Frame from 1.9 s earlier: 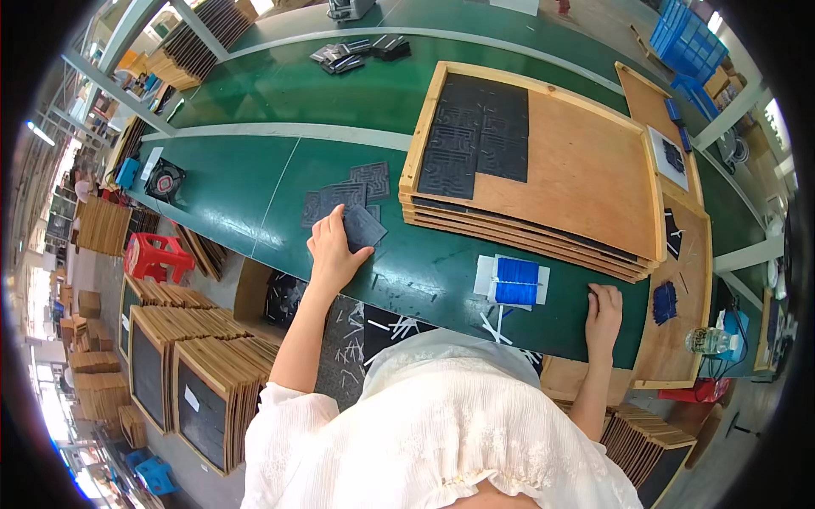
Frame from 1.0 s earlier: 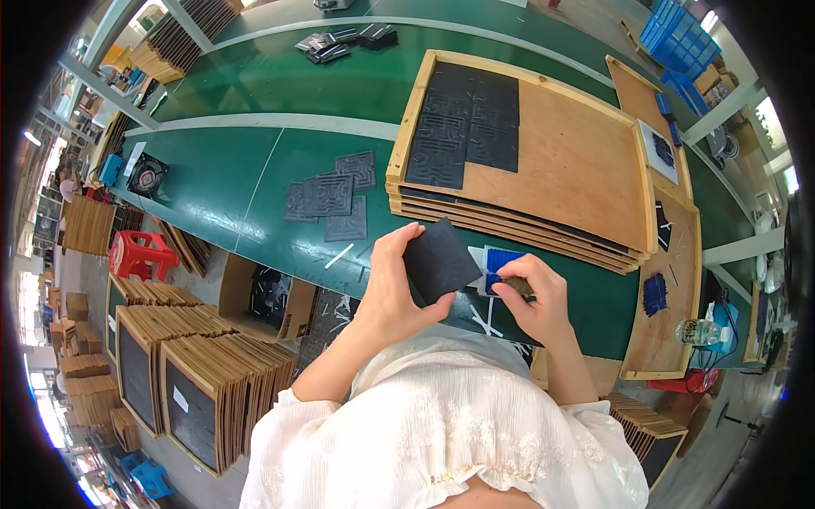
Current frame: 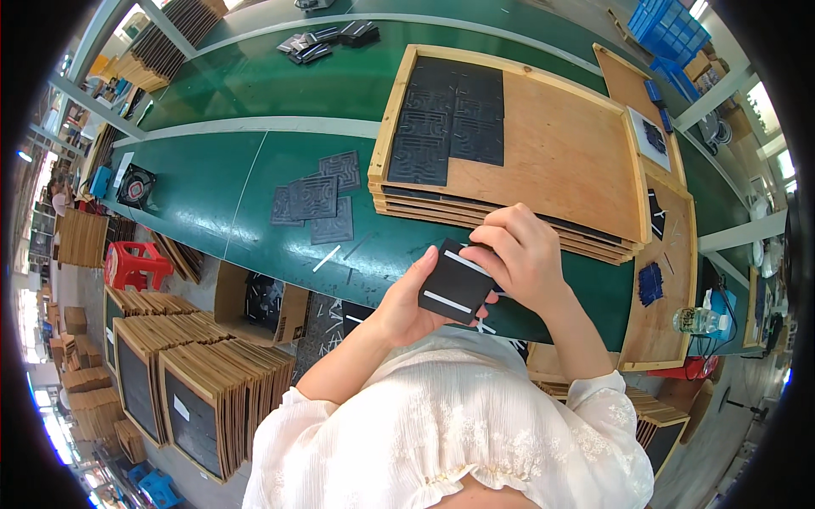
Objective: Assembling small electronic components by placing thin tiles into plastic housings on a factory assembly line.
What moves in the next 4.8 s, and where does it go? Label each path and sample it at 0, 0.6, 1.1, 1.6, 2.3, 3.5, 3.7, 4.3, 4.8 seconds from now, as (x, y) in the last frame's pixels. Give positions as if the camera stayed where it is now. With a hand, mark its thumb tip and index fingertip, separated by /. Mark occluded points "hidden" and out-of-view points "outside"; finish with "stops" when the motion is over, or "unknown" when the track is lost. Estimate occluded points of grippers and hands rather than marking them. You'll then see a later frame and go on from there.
black square backing plate: (457, 282) (443, 276) (439, 246) (434, 237) (433, 261) (451, 295) (428, 285) (429, 267) (463, 268)
blue striped solar cell string: (493, 268) (493, 268) (493, 268) (493, 268) (506, 264) (502, 259) (507, 258) (508, 257) (500, 259)
small olive-gray block: hidden hidden hidden (436, 341) (516, 288) (499, 288) (512, 288) stops
left hand: (428, 241)/(480, 265) (417, 231)/(462, 246) (406, 216)/(449, 230) (449, 267)/(402, 198) (437, 297)/(429, 226) (447, 305)/(463, 268) (425, 281)/(434, 253) (436, 308)/(423, 228) (455, 300)/(448, 221)
right hand: (462, 257)/(478, 243) (444, 287)/(453, 270) (431, 322)/(435, 302) (432, 341)/(412, 325) (497, 296)/(499, 255) (483, 296)/(484, 254) (492, 296)/(495, 253) stops

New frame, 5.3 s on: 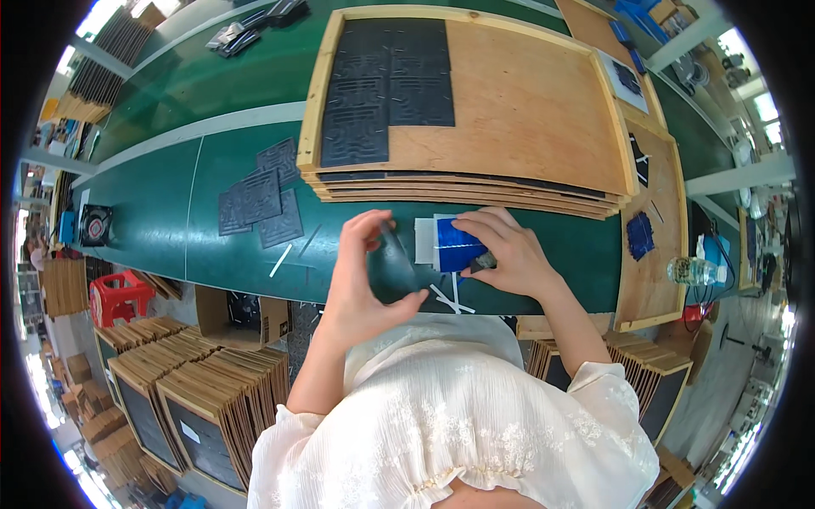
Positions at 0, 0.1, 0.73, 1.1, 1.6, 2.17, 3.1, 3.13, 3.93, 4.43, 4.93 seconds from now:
black square backing plate: (391, 263) (396, 259) (398, 235) (440, 249) (436, 255) (444, 254) (452, 249) (451, 249) (456, 246) (460, 236) (460, 237)
small olive-gray block: (483, 262) (482, 263) (496, 267) (505, 281) (494, 281) (490, 281) (490, 281) (490, 281) (495, 277) (515, 251) (514, 248)
left hand: (417, 294)/(388, 213) (417, 300)/(381, 213) (404, 276)/(365, 204) (442, 291)/(410, 211) (449, 299)/(422, 211) (447, 306)/(422, 211) (448, 302)/(419, 208) (448, 302)/(420, 209) (433, 269)/(421, 211) (431, 263)/(419, 209) (428, 261)/(416, 210)
right hand: (468, 274)/(457, 225) (467, 274)/(456, 225) (474, 278)/(468, 229) (468, 299)/(467, 236) (461, 293)/(455, 236) (459, 296)/(450, 239) (462, 293)/(449, 238) (462, 292)/(449, 238) (466, 284)/(456, 229) (473, 252)/(480, 197) (473, 249)/(479, 196)

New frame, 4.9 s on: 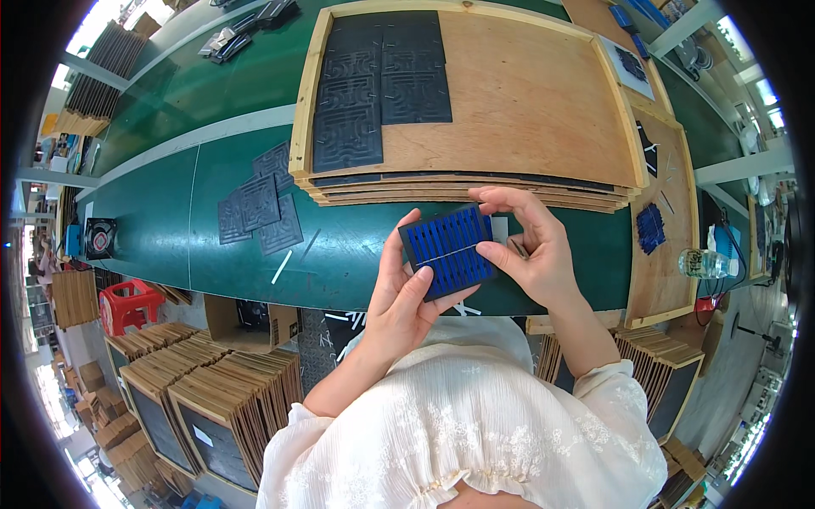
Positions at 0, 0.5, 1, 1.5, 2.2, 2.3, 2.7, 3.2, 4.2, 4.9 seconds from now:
black square backing plate: (448, 252) (448, 248) (455, 237) (456, 237) (423, 132) stops
black square backing plate: (257, 204) (257, 204) (257, 204) (257, 204) (257, 204) (257, 204) hidden hidden (267, 192) (414, 276)
blue striped solar cell string: (448, 253) (448, 249) (455, 239) (456, 237) hidden hidden hidden hidden hidden hidden
small olive-gray block: (518, 248) (526, 240) (534, 232) (518, 242) (457, 135) (458, 139) (476, 133) (480, 166) (484, 244) (463, 259)
left hand: (428, 265)/(415, 211) (426, 263)/(412, 213) (425, 264)/(394, 218) (411, 248)/(424, 247) (413, 217)/(403, 193) (414, 217)/(404, 193) (228, 351)/(129, 97) unknown
right hand: (475, 251)/(480, 195) (456, 251)/(467, 184) (486, 235)/(491, 198) (498, 290)/(479, 167) (429, 165)/(421, 86) (428, 168)/(419, 89) (428, 141)/(430, 90) (461, 119)/(463, 88) (444, 228)/(444, 200) (424, 276)/(432, 234)

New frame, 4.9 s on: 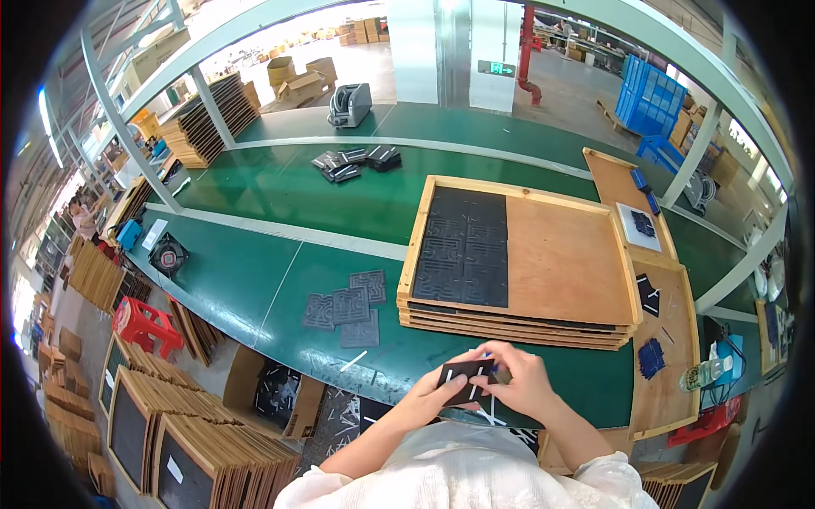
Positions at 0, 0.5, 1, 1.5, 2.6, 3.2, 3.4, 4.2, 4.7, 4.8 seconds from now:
black square backing plate: (465, 382) (476, 390) (477, 399) (478, 381) (485, 378) (494, 380) (492, 374) (473, 366) (439, 359) (444, 363)
small olive-gray block: (502, 373) hidden hidden hidden (540, 356) (542, 358) (537, 359) (524, 382) (517, 392) (523, 383)
left hand: (463, 375)/(476, 352) (460, 359)/(494, 375) (460, 364)/(498, 382) (449, 344)/(503, 365) (459, 356)/(500, 360) (499, 415)/(493, 347) (495, 411)/(492, 334) (449, 341)/(484, 336) (440, 377)/(434, 330) (449, 390)/(439, 333)
right hand: (472, 383)/(483, 354) (477, 393)/(486, 380) (477, 388)/(487, 372) (495, 351)/(508, 339) (510, 366)/(511, 354) (511, 371)/(510, 348) (507, 368)/(517, 345) (470, 401)/(481, 385) (495, 400)/(498, 372) (504, 391)/(508, 357)

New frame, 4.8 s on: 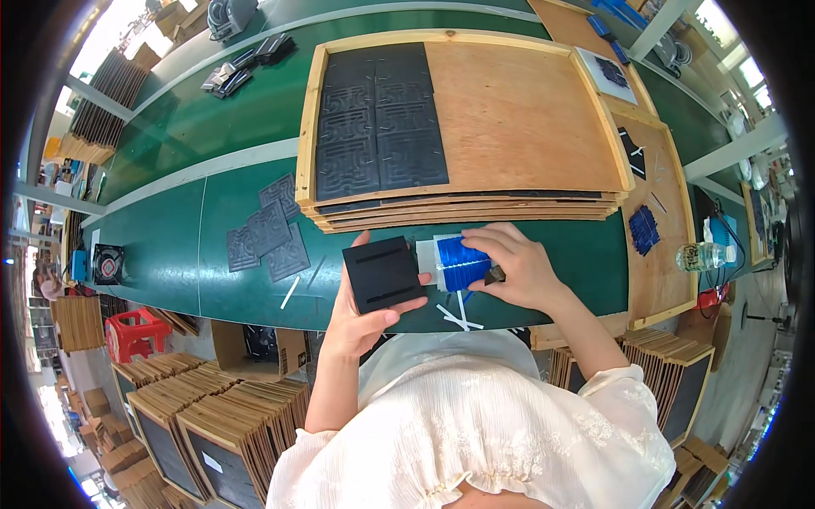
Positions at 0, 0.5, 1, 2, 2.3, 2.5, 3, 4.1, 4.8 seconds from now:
black square backing plate: (383, 274) (399, 285) (401, 278) (439, 270) (442, 270) (442, 270) (444, 271) stops
blue striped solar cell string: (462, 263) (463, 262) (460, 266) (458, 274) (451, 271) stops
small olive-gray block: (494, 274) (511, 270) (487, 279) (494, 289) (484, 289) (482, 291) (484, 290) (490, 284) (491, 285)
left hand: (396, 310)/(371, 233) (397, 303)/(391, 246) (415, 324)/(384, 237) (446, 307)/(416, 228) (450, 307)/(419, 230) (452, 305)/(419, 229) (457, 306)/(422, 228) (459, 315)/(427, 230) (433, 283)/(423, 230)
right hand: (473, 285)/(467, 244) (496, 268)/(494, 246) (472, 292)/(460, 249) (465, 306)/(456, 249) (459, 305)/(447, 250) (458, 304)/(446, 250) (459, 302)/(444, 249) (464, 300)/(447, 248) (469, 296)/(445, 245)

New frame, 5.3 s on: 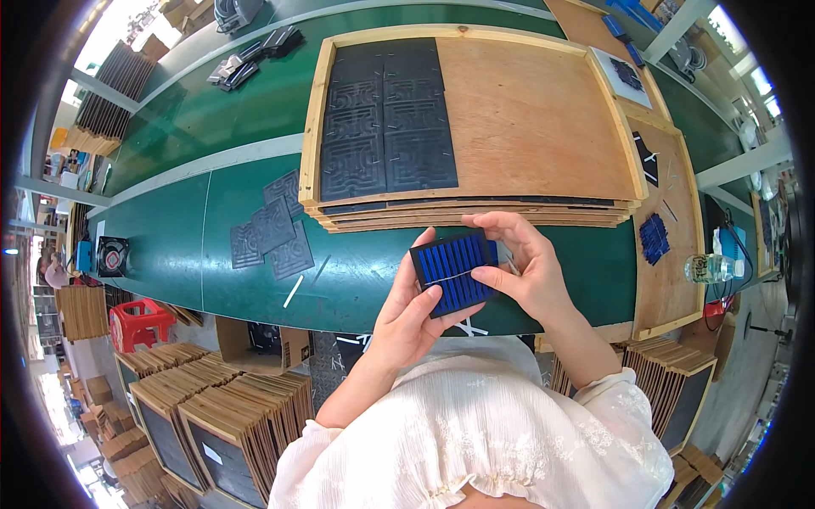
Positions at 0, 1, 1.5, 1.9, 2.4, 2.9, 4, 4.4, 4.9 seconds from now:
black square backing plate: (455, 272) (454, 265) (449, 266) (456, 258) (469, 129) (468, 53) (461, 53) stops
black square backing plate: (273, 225) (273, 225) (273, 225) (273, 225) (273, 225) (273, 225) (279, 237) (406, 311) (436, 307)
small olive-gray block: (512, 266) (517, 253) (520, 247) (532, 239) (512, 128) (490, 57) (493, 240) (464, 282) hidden
left hand: (439, 286)/(429, 230) (438, 279)/(429, 231) (431, 282)/(419, 230) (424, 277)/(422, 270) (414, 277)/(440, 256) (379, 284)/(406, 273) (297, 257)/(248, 213) (406, 330)/(415, 264) (399, 263)/(463, 280)
right hand: (472, 276)/(476, 222) (455, 279)/(464, 217) (478, 260)/(479, 223) (487, 254)/(490, 217) (479, 195)/(472, 111) (470, 74)/(469, 31) (469, 245)/(461, 222) (423, 303)/(421, 287) (431, 290)/(448, 269)

